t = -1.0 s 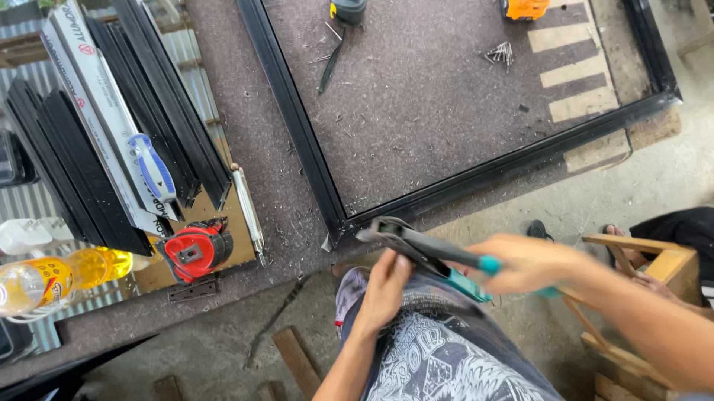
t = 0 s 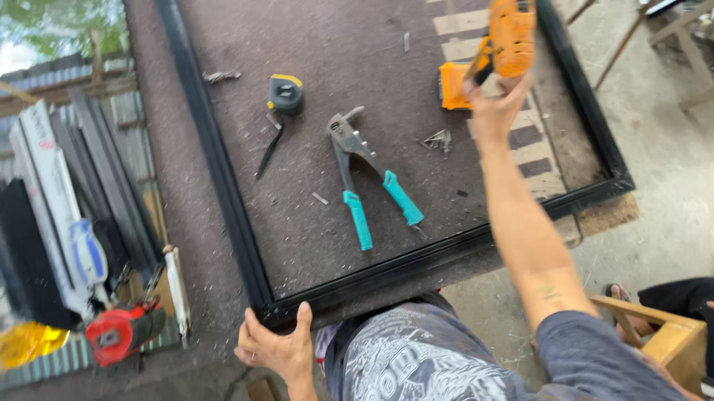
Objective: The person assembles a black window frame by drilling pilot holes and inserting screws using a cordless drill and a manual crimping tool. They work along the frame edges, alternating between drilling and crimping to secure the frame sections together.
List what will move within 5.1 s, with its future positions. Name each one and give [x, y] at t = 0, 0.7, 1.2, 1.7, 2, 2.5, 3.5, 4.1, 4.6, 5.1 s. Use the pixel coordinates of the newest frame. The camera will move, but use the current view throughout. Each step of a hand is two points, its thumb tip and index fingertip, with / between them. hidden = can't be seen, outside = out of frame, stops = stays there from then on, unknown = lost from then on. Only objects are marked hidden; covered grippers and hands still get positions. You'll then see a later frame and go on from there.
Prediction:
orange cordless drill: [500, 50] [441, 140] [390, 220] [259, 268] [266, 268] [276, 256] [232, 304] [254, 266] [259, 264] [241, 268]
left hand: [308, 303]/[248, 306] [290, 276]/[231, 292] [292, 287]/[237, 281] [283, 284]/[236, 277] [280, 286]/[235, 279] [280, 286]/[237, 275] [306, 274]/[263, 266] [288, 282]/[241, 271] [284, 281]/[236, 273] [278, 279]/[231, 270]

